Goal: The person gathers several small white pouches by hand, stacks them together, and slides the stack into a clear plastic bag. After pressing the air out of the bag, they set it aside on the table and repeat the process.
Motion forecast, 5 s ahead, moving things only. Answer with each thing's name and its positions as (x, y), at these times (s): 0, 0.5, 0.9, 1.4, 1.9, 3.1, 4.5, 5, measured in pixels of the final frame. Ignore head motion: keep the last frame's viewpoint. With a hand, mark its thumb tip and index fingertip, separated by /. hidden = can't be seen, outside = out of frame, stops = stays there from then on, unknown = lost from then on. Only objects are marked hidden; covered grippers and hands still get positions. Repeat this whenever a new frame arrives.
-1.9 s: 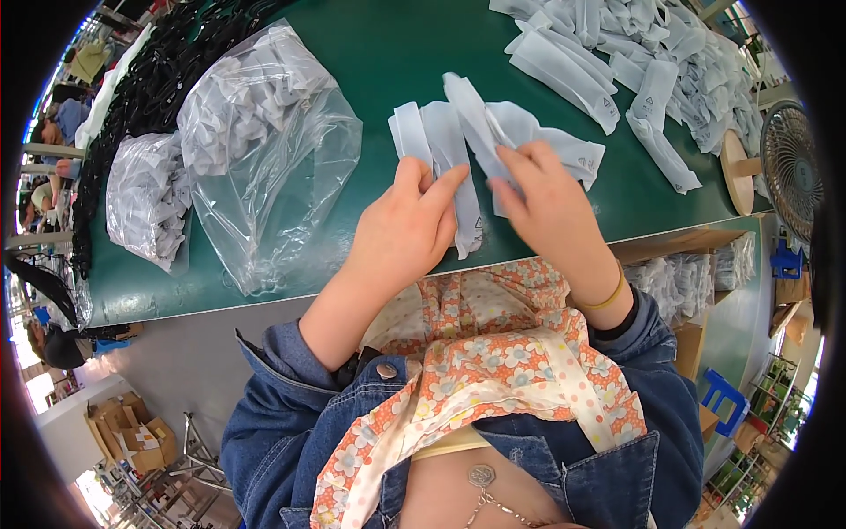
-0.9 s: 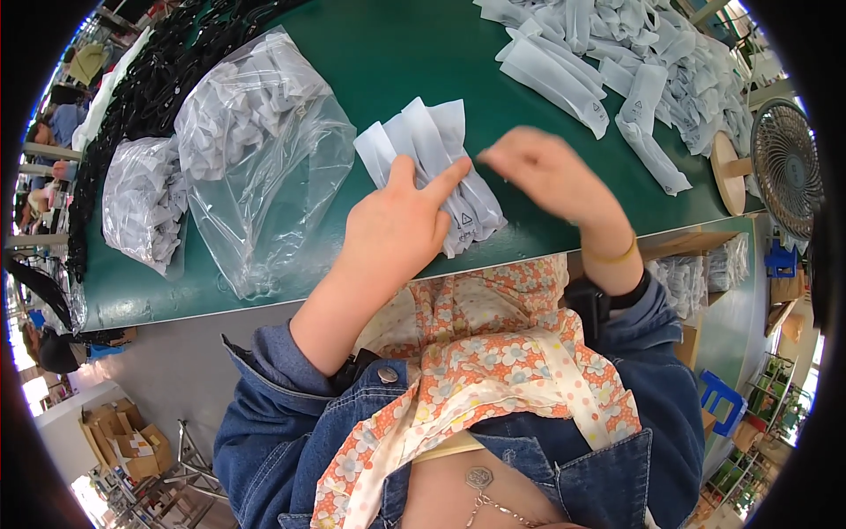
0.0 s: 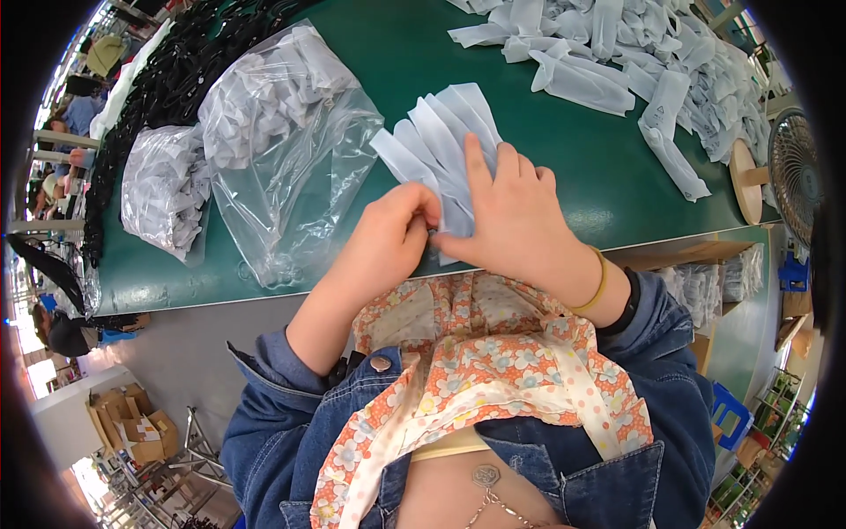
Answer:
large clear plastic bag of pouches: (288, 148) (288, 148) (288, 148) (279, 114) (286, 107) (318, 139) (299, 143) (299, 143)
stack of white pouches: (444, 156) (478, 200) (457, 164) (275, 126) hidden hidden hidden hidden
stack of white pouches: hidden hidden hidden hidden hidden hidden (422, 169) (437, 161)
left hand: (418, 225)/(427, 205) (469, 245)/(478, 158) (362, 237)/(326, 166) (283, 195)/(280, 162) (294, 236)/(289, 192) (411, 259)/(409, 222) (422, 199)/(392, 180) (449, 208)/(452, 177)
right hand: (456, 230)/(477, 142) (514, 245)/(469, 184) (503, 210)/(465, 148) (310, 168)/(294, 111) (266, 85)/(286, 53) (475, 37)/(465, 8) (466, 208)/(471, 154) (489, 168)/(472, 152)

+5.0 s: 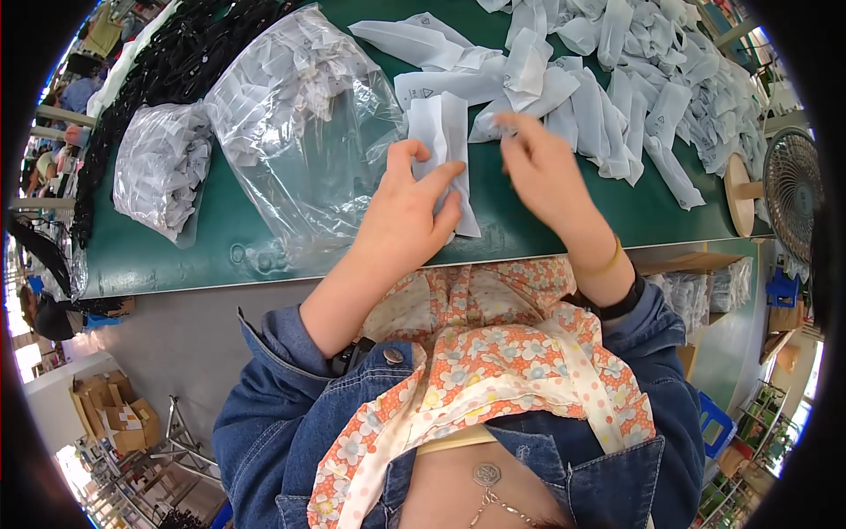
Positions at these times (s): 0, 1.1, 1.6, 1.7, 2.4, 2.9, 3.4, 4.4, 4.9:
large clear plastic bag of pouches: (304, 124) (304, 124) (304, 124) (304, 124) (304, 124) (304, 124) (304, 124) (304, 124) (289, 107)
stack of white pouches: (442, 152) (446, 153) (443, 152) (445, 152) (447, 155) (460, 158) (454, 166) (483, 181) (392, 212)
left hand: (451, 200)/(456, 169) (452, 203)/(470, 167) (451, 204)/(468, 168) (455, 206)/(473, 169) (453, 206)/(471, 168) (441, 201)/(451, 159) (418, 209)/(412, 202) (354, 194)/(332, 151) (348, 161)/(341, 152)
right hand: (492, 163)/(476, 146) (533, 86)/(531, 85) (539, 120)/(555, 88) (513, 163)/(524, 131) (516, 75)/(506, 59) (498, 159)/(513, 114) (487, 178)/(497, 135) (535, 225)/(503, 143) (451, 259)/(395, 173)

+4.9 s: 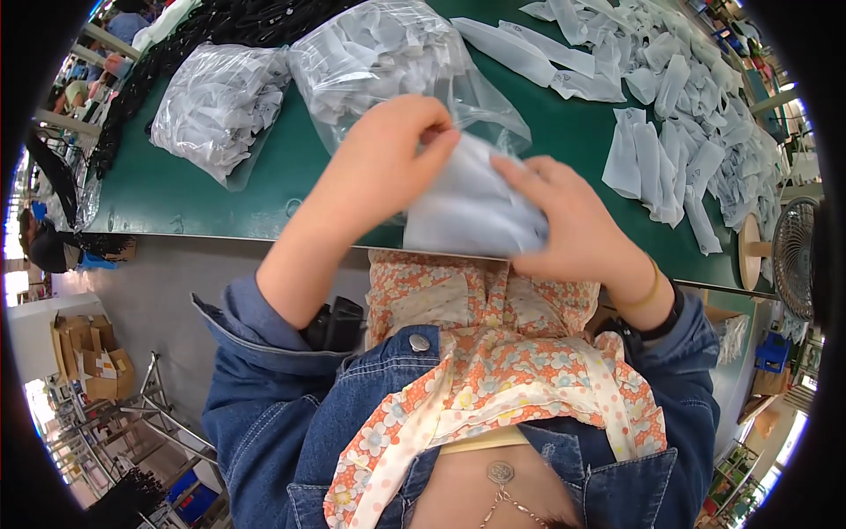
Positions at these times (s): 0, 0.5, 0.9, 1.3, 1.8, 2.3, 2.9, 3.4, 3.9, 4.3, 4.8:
large clear plastic bag of pouches: (397, 77) (394, 101) stops
stack of white pouches: (476, 205) (389, 145) hidden hidden hidden hidden hidden hidden hidden hidden hidden
stack of white pouches: hidden hidden hidden hidden (561, 145) (547, 168) (550, 163) (545, 159) (555, 168) stops
left hand: (450, 146)/(442, 134) (370, 206)/(353, 213) (364, 228)/(349, 242) (359, 224)/(345, 249) (458, 216)/(440, 229) (537, 186)/(521, 147) (548, 224)/(556, 194) (541, 224)/(553, 197) (556, 228)/(566, 194) (553, 232)/(576, 197) (552, 229)/(576, 197)
right hand: (518, 262)/(489, 168) (405, 194)/(401, 108) (377, 191)/(384, 113) (519, 44)/(533, 21) (594, 204)/(591, 165) (576, 209)/(590, 176) (555, 197)/(545, 184) (569, 193)/(585, 179) (561, 178)/(579, 172) (596, 176)/(588, 173) (616, 180)/(608, 157)

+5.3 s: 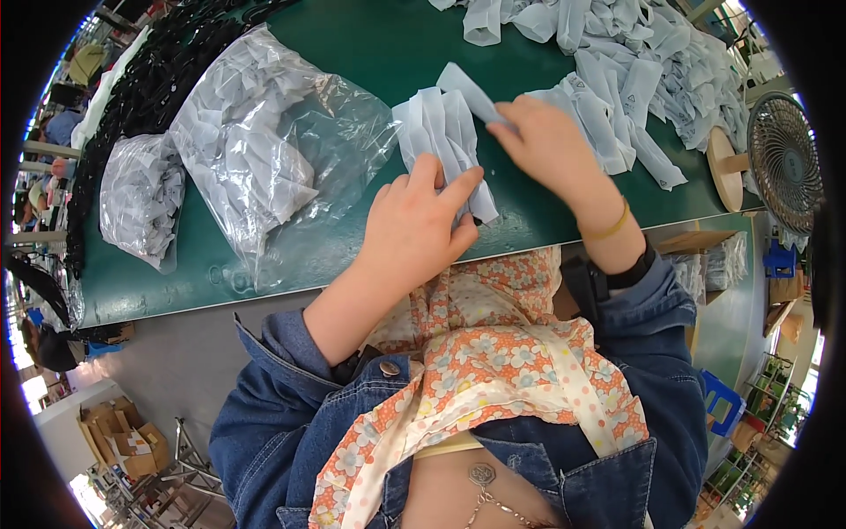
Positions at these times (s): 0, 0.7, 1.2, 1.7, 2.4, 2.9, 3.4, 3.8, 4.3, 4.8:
large clear plastic bag of pouches: (272, 148) (272, 148) (272, 148) (272, 148) (272, 148) (272, 148) (246, 138) (264, 138) (266, 127) (276, 133)
stack of white pouches: (443, 145) (458, 158) (455, 160) (447, 162) (472, 200) (504, 120) (319, 151) (306, 131) (316, 113) hidden
left hand: (462, 220)/(479, 174) (456, 224)/(483, 171) (453, 223)/(477, 172) (419, 237)/(434, 218) (457, 243)/(470, 158) (302, 248)/(281, 195) (267, 218)/(260, 203) (378, 222)/(370, 203) (329, 171)/(314, 158) (396, 141)/(373, 108)
right hand: (500, 127)/(501, 112) (556, 178)/(568, 145) (529, 175)/(534, 132) (468, 209)/(494, 134) (507, 241)/(467, 177) (531, 202)/(521, 129) (371, 220)/(325, 166) (333, 144)/(345, 102) (352, 151)/(357, 96) (398, 110)/(398, 96)

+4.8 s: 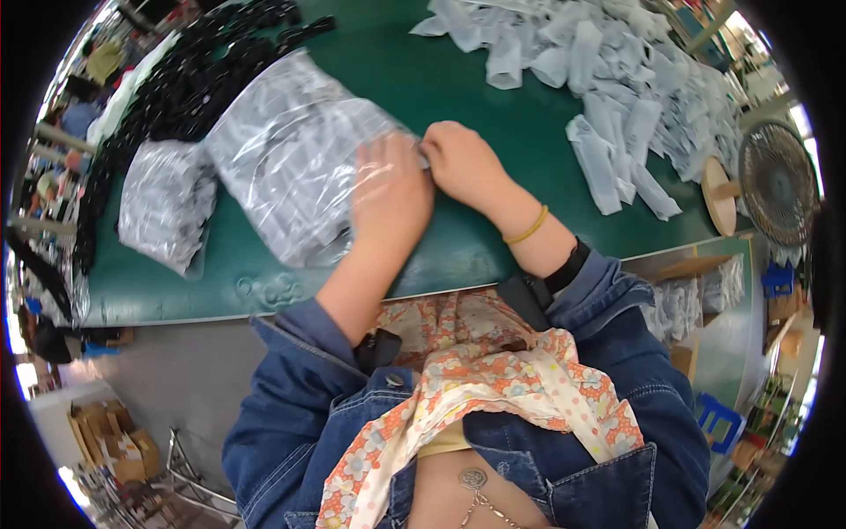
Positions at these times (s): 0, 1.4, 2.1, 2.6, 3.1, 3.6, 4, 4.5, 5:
stack of white pouches: hidden (463, 216) (409, 216) (440, 208) (448, 209) (446, 212) (445, 208) (451, 205) (453, 209)
left hand: (423, 176)/(403, 144) (459, 234)/(474, 213) (416, 229)/(399, 215) (446, 227)/(436, 186) (443, 238)/(459, 204) (440, 241)/(455, 207) (442, 237)/(459, 204) (444, 238)/(469, 201) (447, 241)/(474, 206)
right hand: (426, 147)/(426, 134) (582, 185)/(576, 168) (475, 226)/(483, 177) (467, 231)/(479, 181) (529, 212)/(534, 174) (555, 195)/(554, 171) (502, 190)/(511, 148) (494, 191)/(497, 178) (493, 201)/(502, 165)

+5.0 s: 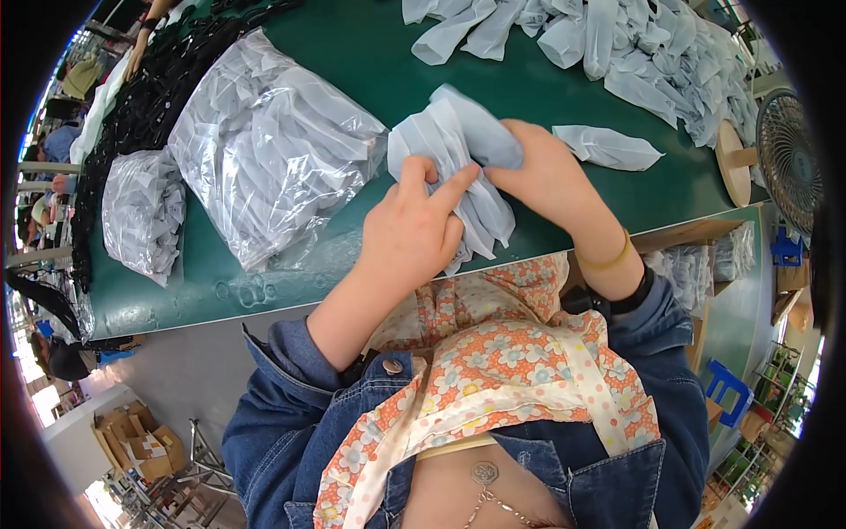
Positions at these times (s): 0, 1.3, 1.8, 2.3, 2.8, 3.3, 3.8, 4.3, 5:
large clear plastic bag of pouches: (270, 149) (270, 149) (270, 149) (270, 149) (269, 145) (268, 163) (280, 158) (288, 148) (290, 157)
stack of white pouches: (449, 179) (448, 163) (508, 200) (517, 169) (374, 244) (285, 213) hidden hidden hidden
left hand: (445, 215)/(473, 173) (418, 223)/(424, 183) (499, 231)/(509, 158) (452, 243)/(448, 192) (281, 202)/(273, 187) (273, 266)/(266, 272) (290, 288)/(285, 304) (288, 295)/(278, 310) (499, 231)/(499, 201)
right hand: (496, 164)/(503, 123) (488, 204)/(501, 141) (553, 245)/(515, 166) (562, 211)/(542, 145) (440, 267)/(378, 214) (309, 230)/(272, 168) (393, 255)/(370, 242) (423, 16)/outside (586, 168)/(569, 134)

